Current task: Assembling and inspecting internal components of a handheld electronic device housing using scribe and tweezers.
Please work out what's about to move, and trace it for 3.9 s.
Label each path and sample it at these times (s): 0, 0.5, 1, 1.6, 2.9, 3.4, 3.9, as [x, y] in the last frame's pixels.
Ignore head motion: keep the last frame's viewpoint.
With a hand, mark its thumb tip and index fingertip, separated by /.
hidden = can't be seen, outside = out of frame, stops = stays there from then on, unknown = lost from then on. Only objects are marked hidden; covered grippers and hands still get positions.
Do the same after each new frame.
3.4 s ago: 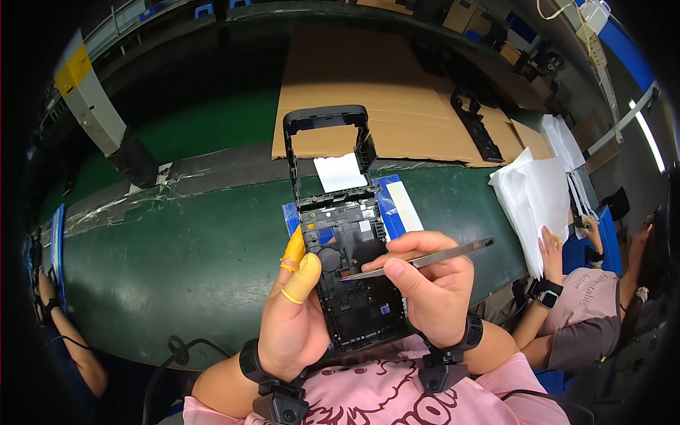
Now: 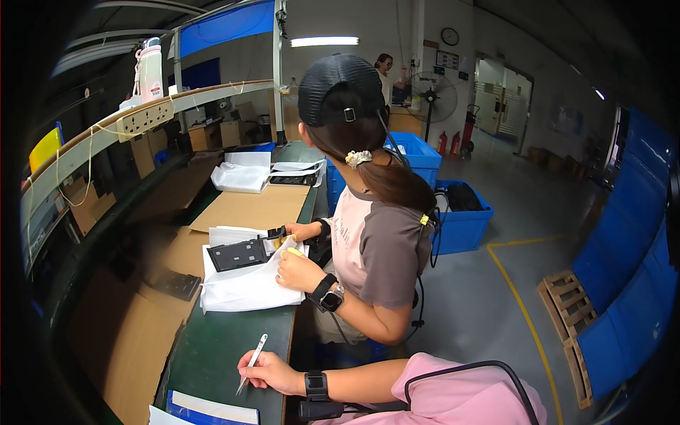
metal tweezers: [253, 362] [250, 365] [255, 365] [261, 357] [257, 370] [236, 352] [224, 363]
right hand: [241, 370]/[241, 370] [240, 373]/[238, 373] [247, 374]/[243, 372] [244, 385]/[244, 382] [247, 386]/[245, 382] [224, 362]/[222, 361] [212, 383]/[209, 379]

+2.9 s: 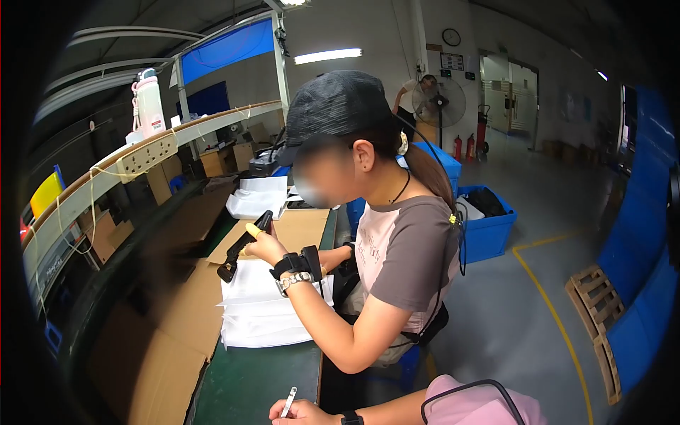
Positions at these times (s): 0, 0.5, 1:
metal tweezers: [286, 408] [263, 394] [251, 409]
right hand: [275, 423]/[274, 420] [251, 405]/[249, 403] outside/[236, 424]

